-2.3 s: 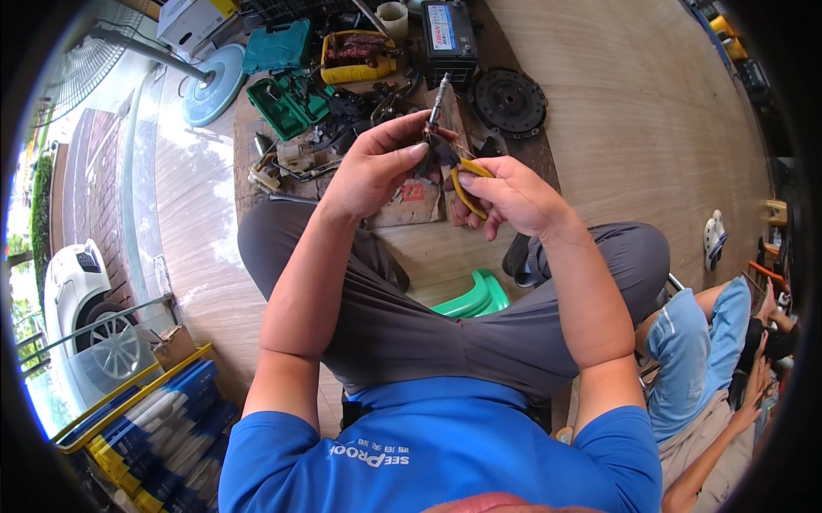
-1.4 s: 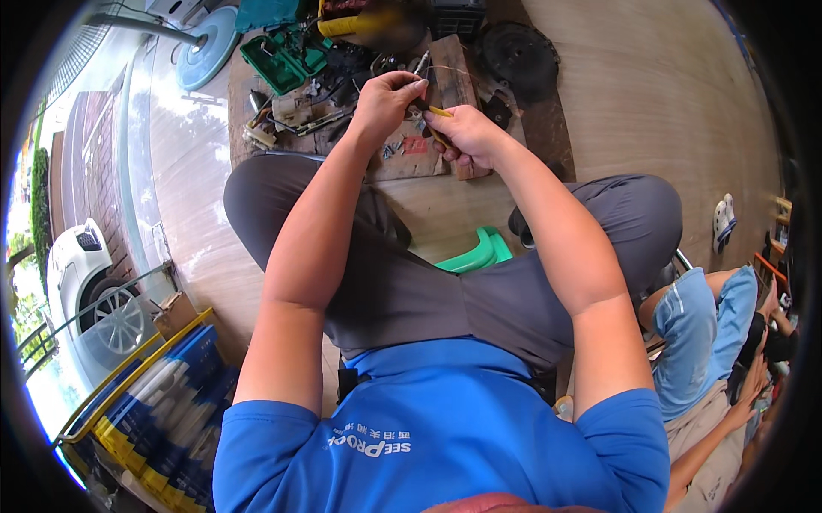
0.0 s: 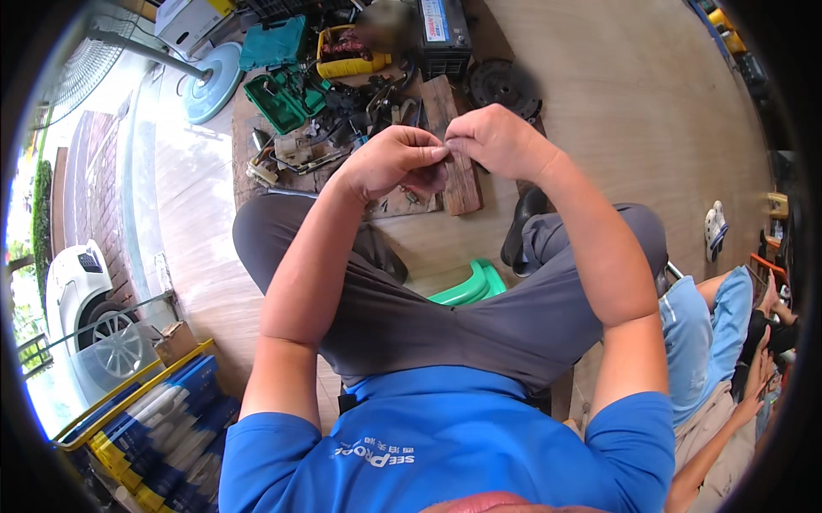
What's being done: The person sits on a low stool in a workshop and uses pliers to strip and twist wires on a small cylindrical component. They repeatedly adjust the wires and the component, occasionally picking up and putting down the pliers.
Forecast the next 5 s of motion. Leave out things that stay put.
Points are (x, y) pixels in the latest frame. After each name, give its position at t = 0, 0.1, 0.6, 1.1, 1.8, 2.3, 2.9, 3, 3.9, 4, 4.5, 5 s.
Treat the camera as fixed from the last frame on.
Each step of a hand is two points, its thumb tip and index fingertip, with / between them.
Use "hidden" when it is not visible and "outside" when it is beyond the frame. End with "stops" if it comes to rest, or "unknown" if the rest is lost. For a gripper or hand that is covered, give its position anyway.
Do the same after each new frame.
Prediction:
thin copper wire: (444, 146) (447, 138) (456, 137) (436, 110) (438, 116) (428, 100) (428, 105) (436, 112) (426, 88) (418, 85) (447, 107) (462, 119)
left hand: (442, 147)/(447, 157) (437, 132)/(449, 149) (451, 137)/(456, 144) (404, 91)/(417, 87) (429, 117)/(438, 122) (414, 108)/(424, 102) (411, 100)/(422, 96) (424, 109)/(433, 107) (407, 90)/(419, 84) (402, 85)/(413, 79) (441, 104)/(449, 102) (459, 126)/(468, 129)
right hand: (453, 145)/(453, 140) (457, 138)/(457, 135) (468, 129)/(467, 124) (447, 126)/(451, 127) (448, 108)/(452, 113) (445, 107)/(449, 113) (439, 139)/(447, 140) (443, 136)/(451, 136) (456, 115)/(453, 110) (448, 124)/(447, 119) (455, 123)/(454, 117) (466, 109)/(468, 107)

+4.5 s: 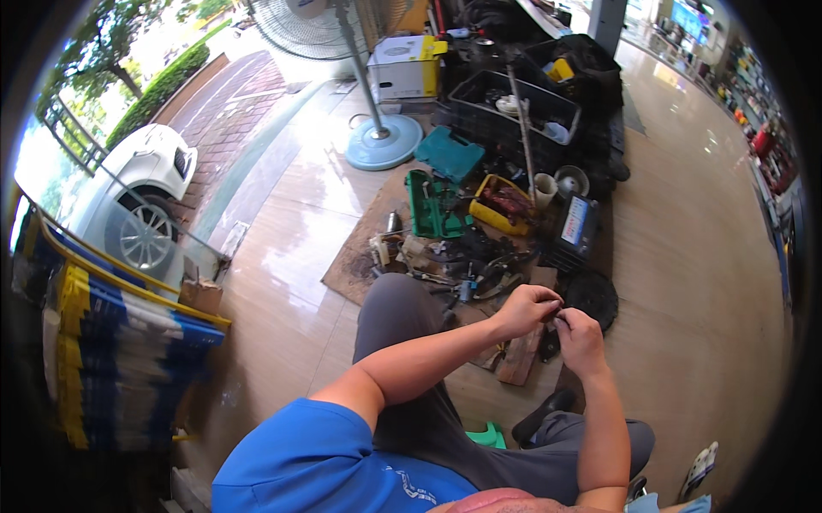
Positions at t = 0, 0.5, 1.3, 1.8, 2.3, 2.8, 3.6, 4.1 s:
thin copper wire: (560, 307) (565, 320) (555, 303) (566, 327) (567, 309) (554, 308) (555, 298) (548, 293)
left hand: (557, 302)/(561, 303) (560, 324)/(563, 328) (552, 299)/(559, 296) (559, 332)/(562, 334) (559, 308)/(566, 312) (553, 298)/(558, 296) (551, 292)/(563, 293) (546, 287)/(553, 280)
right hand: (560, 321)/(561, 317) (572, 316)/(574, 315) (551, 326)/(553, 325) (573, 314)/(576, 315) (572, 309)/(573, 308) (550, 325)/(554, 324) (562, 308)/(560, 308) (548, 326)/(553, 328)

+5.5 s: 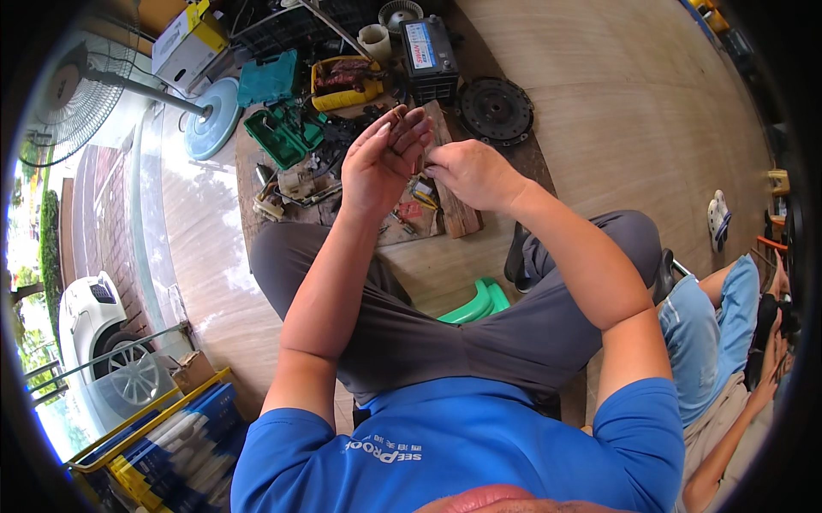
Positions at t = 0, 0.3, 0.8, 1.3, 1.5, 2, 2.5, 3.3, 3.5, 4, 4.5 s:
thin copper wire: (399, 117) (424, 127) (462, 152) (405, 121) (411, 123) (455, 159) (400, 123) (453, 157) (452, 154) (404, 125) (455, 151)
left hand: (385, 128)/(405, 108) (404, 130)/(428, 120) (447, 154)/(468, 150) (383, 129)/(409, 110) (392, 128)/(408, 113) (450, 163)/(458, 161) (384, 126)/(405, 109) (448, 161)/(456, 160) (444, 156)/(454, 158) (393, 128)/(408, 113) (442, 150)/(456, 153)
right hand: (431, 169)/(437, 166) (452, 161)/(459, 158) (467, 138)/(469, 134) (433, 155)/(434, 158) (436, 169)/(440, 166) (458, 145)/(460, 143) (438, 167)/(439, 164) (458, 144)/(462, 141) (458, 138)/(462, 136) (439, 163)/(444, 160) (462, 138)/(465, 137)

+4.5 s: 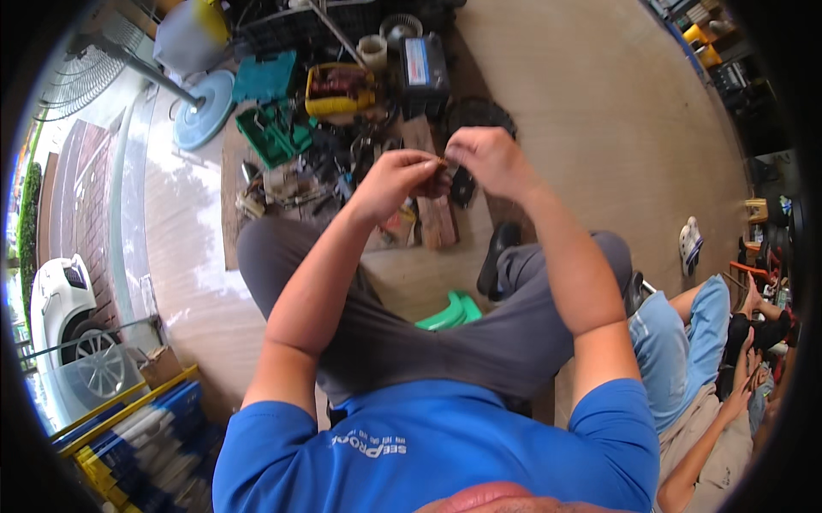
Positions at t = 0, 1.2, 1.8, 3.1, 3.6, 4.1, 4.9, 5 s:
thin copper wire: (444, 163) (440, 166) (412, 141) (427, 160) (404, 137) (435, 162) stops
left hand: (432, 161)/(444, 165) (431, 159)/(444, 163) (388, 132)/(416, 129) (419, 152)/(432, 158) (391, 137)/(409, 127) (430, 161)/(441, 162) (426, 160)/(430, 166) (428, 162)/(432, 168)
right hand: (452, 152)/(455, 151) (444, 166)/(441, 175) (430, 156)/(424, 157) (442, 147)/(442, 153) (428, 175)/(422, 172) (437, 157)/(432, 166) (454, 147)/(442, 158) (450, 152)/(438, 163)

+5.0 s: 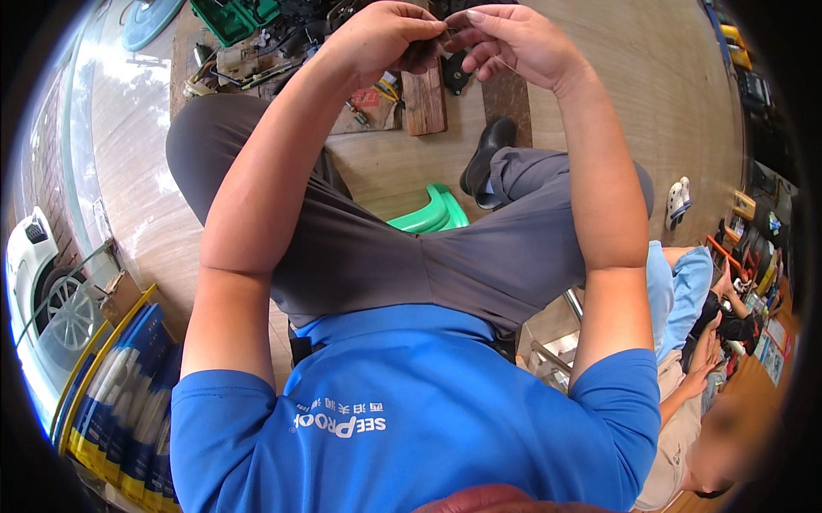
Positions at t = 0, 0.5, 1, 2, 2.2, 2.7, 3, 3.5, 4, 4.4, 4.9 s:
thin copper wire: (446, 28) (448, 35) (453, 34) (447, 25) (447, 25) (448, 31) (448, 28) (450, 29) (448, 39) (428, 42) (447, 52)
left hand: (438, 24)/(441, 33) (446, 36)/(451, 36) (448, 26)/(453, 43) (444, 29)/(445, 23) (439, 31)/(442, 26) (433, 32)/(440, 26) (434, 34)/(444, 22) (418, 35)/(427, 29) (411, 49)/(412, 44) (399, 50)/(392, 47) (418, 59)/(411, 58)
right hand: (473, 16)/(451, 28) (454, 39)/(444, 27) (460, 28)/(458, 33) (459, 20)/(467, 33) (460, 27)/(465, 29) (457, 38)/(462, 37) (456, 35)/(470, 36) (464, 34)/(479, 37) (463, 42)/(474, 49) (448, 49)/(447, 49) (462, 67)/(463, 63)

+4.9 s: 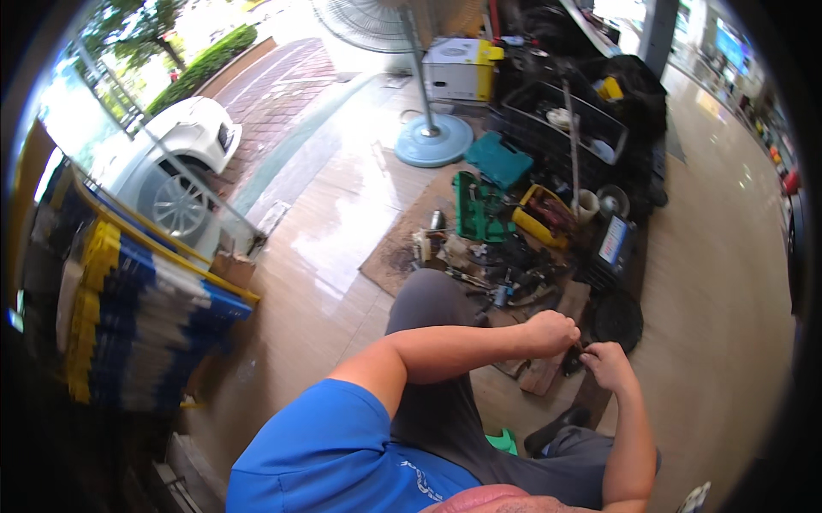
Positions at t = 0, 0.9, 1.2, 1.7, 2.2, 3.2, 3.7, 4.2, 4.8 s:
thin copper wire: (581, 346) (581, 357) (574, 357) (569, 359) (570, 356) (592, 341) (591, 340) (593, 328) (594, 328)
left hand: (564, 343)/(561, 340) (561, 354)/(557, 352) (553, 354)/(553, 352) (553, 354)/(553, 353) (566, 357)/(572, 357) (584, 340)/(582, 342) (582, 338)/(586, 336) (583, 328)/(587, 326) (585, 328)/(589, 325)
right hand: (583, 359)/(585, 356) (587, 364)/(592, 364) (579, 364)/(586, 368) (578, 371)/(584, 372) (576, 366)/(578, 366) (602, 339)/(602, 336) (601, 341)/(602, 339) (593, 342)/(593, 339) (597, 338)/(595, 336)

